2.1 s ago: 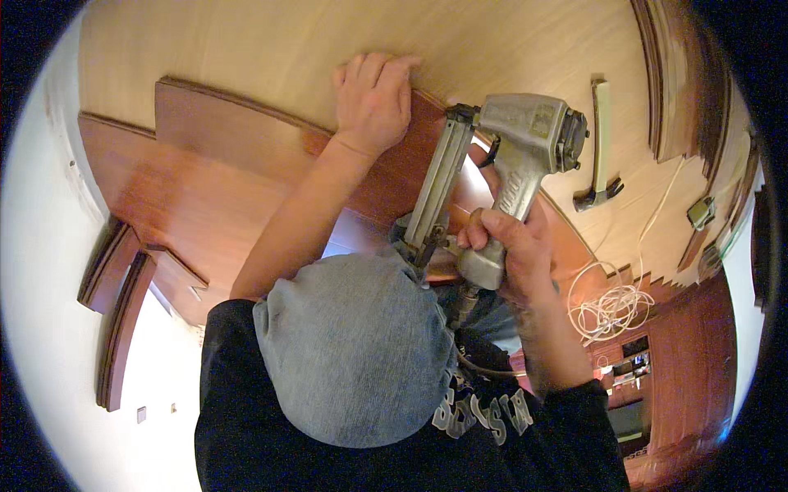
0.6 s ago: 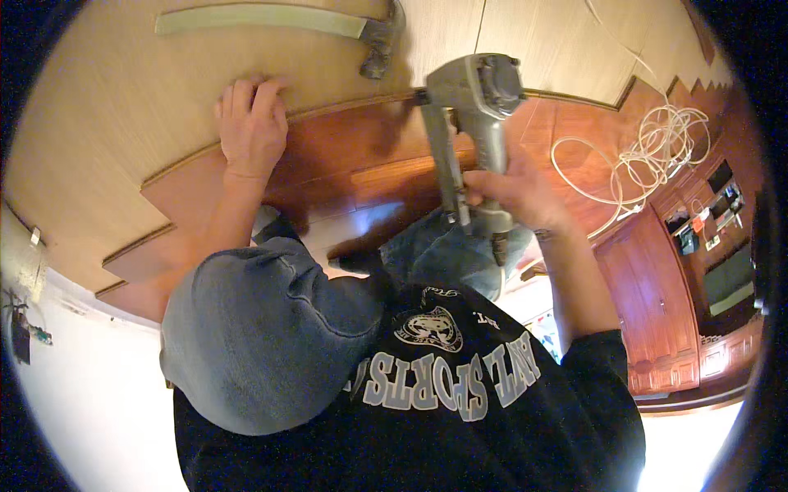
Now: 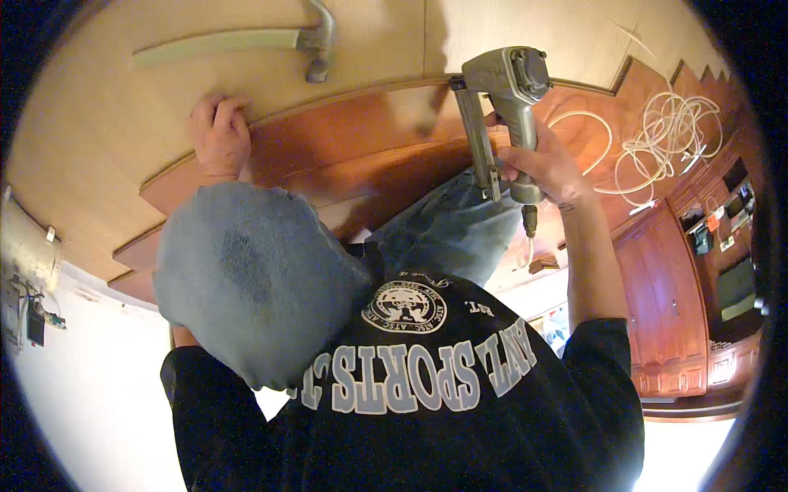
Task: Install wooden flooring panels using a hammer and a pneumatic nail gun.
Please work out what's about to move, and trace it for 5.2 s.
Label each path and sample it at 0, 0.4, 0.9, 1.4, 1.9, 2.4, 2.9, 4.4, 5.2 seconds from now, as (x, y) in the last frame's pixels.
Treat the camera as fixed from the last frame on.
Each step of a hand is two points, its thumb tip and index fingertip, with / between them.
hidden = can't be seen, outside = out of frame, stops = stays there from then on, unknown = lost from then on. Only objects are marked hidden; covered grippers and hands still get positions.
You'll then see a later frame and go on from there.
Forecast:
silver pneumatic nail gun: (505, 117) (539, 117) (635, 137) (616, 185) (601, 158) (594, 153) (609, 171) stops
claw hammer with pale green handle: (252, 42) (252, 42) (252, 42) (255, 37) (197, 80) (138, 99) stops
reddish-brown flooring plank: hidden hidden hidden hidden hidden hidden hidden (435, 6) (446, 22)
left hand: (238, 107)/(244, 99) (229, 110)/(233, 105) (217, 118)/(219, 109) (240, 60)/(238, 29) (210, 66)/(215, 50) unknown
right hand: (501, 148)/(490, 112) (531, 140)/(521, 113) (627, 170)/(627, 130) (598, 186)/(623, 178) (584, 152)/(604, 152) (593, 148)/(606, 148) (539, 126)/(561, 106) (479, 116)/(471, 95) (589, 134)/(591, 126)

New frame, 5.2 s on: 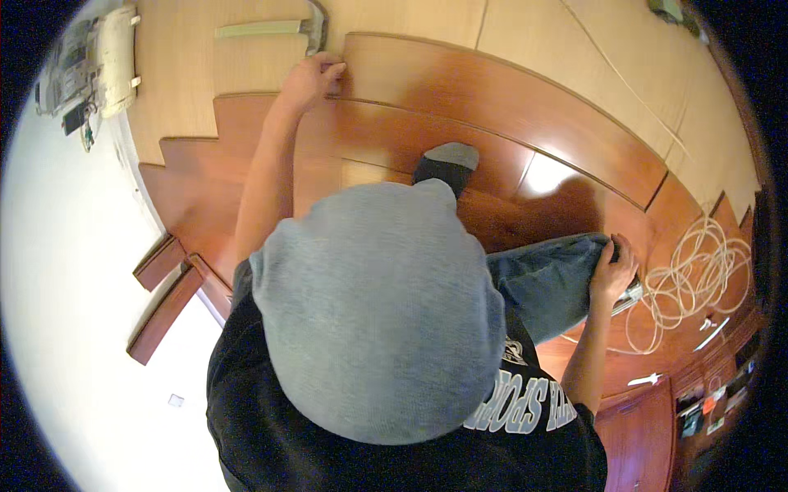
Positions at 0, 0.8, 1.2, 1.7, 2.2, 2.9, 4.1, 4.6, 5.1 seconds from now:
reddish-brown flooring plank: (511, 98) (513, 107) (517, 104) (506, 110) (637, 245) (509, 359) (478, 348) hidden hidden
left hand: (340, 66)/(334, 64) (346, 64)/(346, 74) (325, 45)/(334, 63) (304, 31)/(318, 63) outside (480, 42)/(492, 78) (448, 33)/(462, 42) outside outside
right hand: (612, 242)/(616, 236) (606, 240)/(612, 235) (602, 213)/(613, 208) (597, 108)/(609, 113) (670, 247)/(662, 242) (496, 364)/(485, 352) (448, 358)/(457, 368) (635, 297)/(647, 298) (569, 229)/(588, 210)

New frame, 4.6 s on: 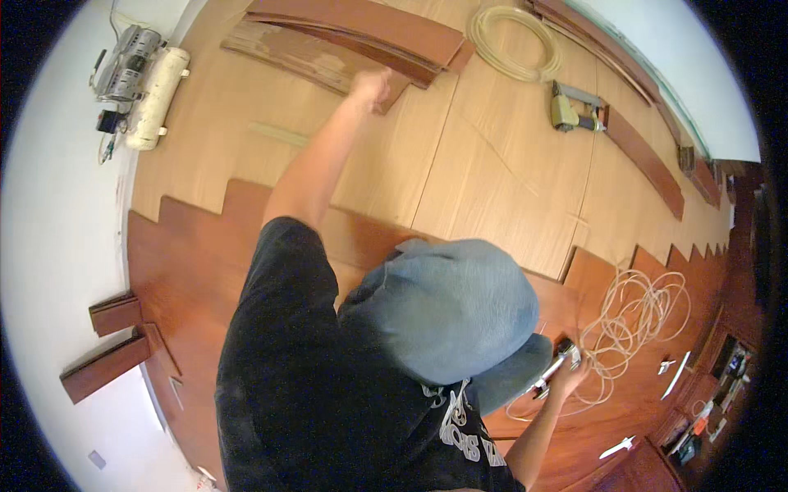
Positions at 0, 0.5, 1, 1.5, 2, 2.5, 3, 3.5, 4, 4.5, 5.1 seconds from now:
reddish-brown flooring plank: (359, 25) (397, 40) (516, 75) (653, 348) (646, 403) (639, 419) (512, 468) (454, 443) (459, 449) (443, 442) (461, 432)
left hand: (390, 70)/(390, 77) (417, 76)/(413, 73) (501, 176)/(505, 150) (659, 290)/(667, 270) (646, 383)/(650, 360) (621, 409)/(627, 390) (570, 115)/(561, 105) (490, 159)/(489, 161) (508, 162)/(505, 159) (461, 147)/(459, 146) (446, 157)/(446, 158)
right hand: (572, 354)/(584, 352) (500, 306)/(513, 290) (548, 205)/(573, 195) (582, 367)/(578, 352) (577, 397)/(577, 375) (574, 407)/(579, 371) (490, 471)/(491, 469) (433, 438)/(440, 447) (437, 450)/(438, 453) (430, 456)/(420, 455) (436, 422)/(429, 440)

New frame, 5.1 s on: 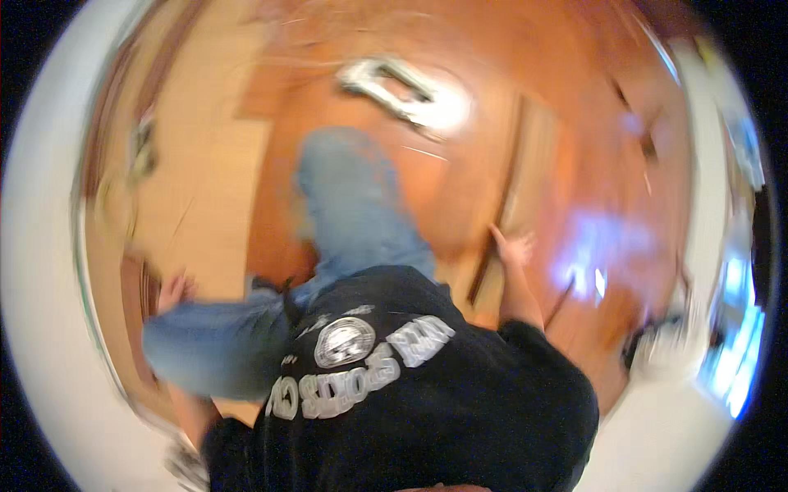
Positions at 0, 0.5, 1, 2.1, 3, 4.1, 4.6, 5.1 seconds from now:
reddish-brown flooring plank: (527, 191) hidden hidden hidden (522, 240) (522, 240) hidden hidden
reddish-brown flooring plank: hidden (155, 303) (152, 315) (116, 265) (170, 188) (525, 204) hidden hidden
left hand: (186, 273)/(192, 266) (213, 283)/(217, 280) (153, 293)/(157, 299) (170, 252)/(163, 243) (210, 211)/(219, 153) (207, 273)/(210, 283) (215, 260)/(214, 254) (159, 280)/(170, 310)
right hand: (494, 231)/(528, 234) (496, 139)/(520, 117) (336, 156)/(340, 138) (285, 142)/(286, 126) (266, 114)/(245, 118) (527, 228)/(533, 238) (447, 122)/(457, 113) (314, 159)/(313, 148)

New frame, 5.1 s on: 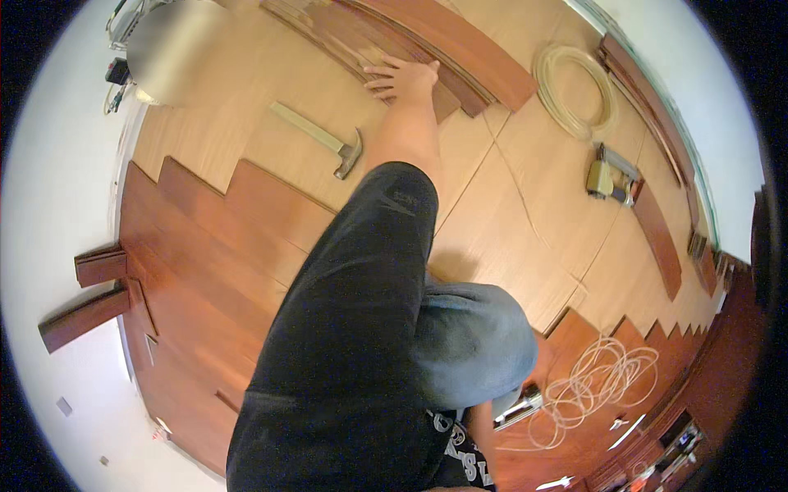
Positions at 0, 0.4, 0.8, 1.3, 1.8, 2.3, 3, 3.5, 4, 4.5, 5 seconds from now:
reddish-brown flooring plank: (359, 55) (339, 49) (310, 87) (643, 478) outside (578, 489) outside outside (561, 480) (558, 462) (554, 457)
left hand: (433, 67)/(379, 61) (387, 78)/(334, 66) (240, 135)/(295, 104) outside/(638, 440) (666, 391)/(655, 345) (649, 354)/(655, 320) (641, 403)/(647, 366) (636, 414)/(637, 387) (641, 345)/(630, 326) (635, 294)/(620, 277) (626, 305)/(612, 281)
right hand: (504, 356)/(511, 348) (490, 347)/(502, 338) (522, 343)/(533, 333) (613, 433)/(627, 400) (585, 485)/(601, 471) (578, 475)/(591, 463) (569, 441)/(582, 426) (565, 435)/(576, 421) (556, 444)/(564, 432) (551, 460)/(564, 447) (551, 459)/(560, 448)

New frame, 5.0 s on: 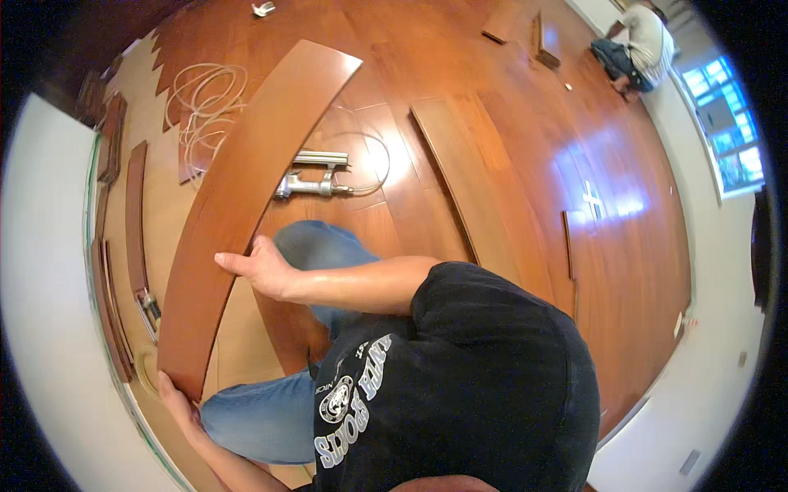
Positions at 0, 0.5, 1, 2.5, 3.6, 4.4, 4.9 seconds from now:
reddish-brown flooring plank: (240, 191) (270, 176) (211, 196) (264, 331) (265, 345) (272, 350) (268, 352)
left hand: (156, 369)/(166, 357) (169, 351)/(178, 351) (211, 372)/(164, 329) (308, 401)/(278, 389) (307, 404)/(279, 389) (309, 401)/(282, 387) (300, 386)/(277, 379)
right hand: (220, 253)/(215, 240) (249, 236)/(244, 222) (197, 279)/(194, 259) (299, 249)/(287, 238) (298, 253)/(286, 243) (295, 262)/(282, 250) (287, 303)/(273, 295)

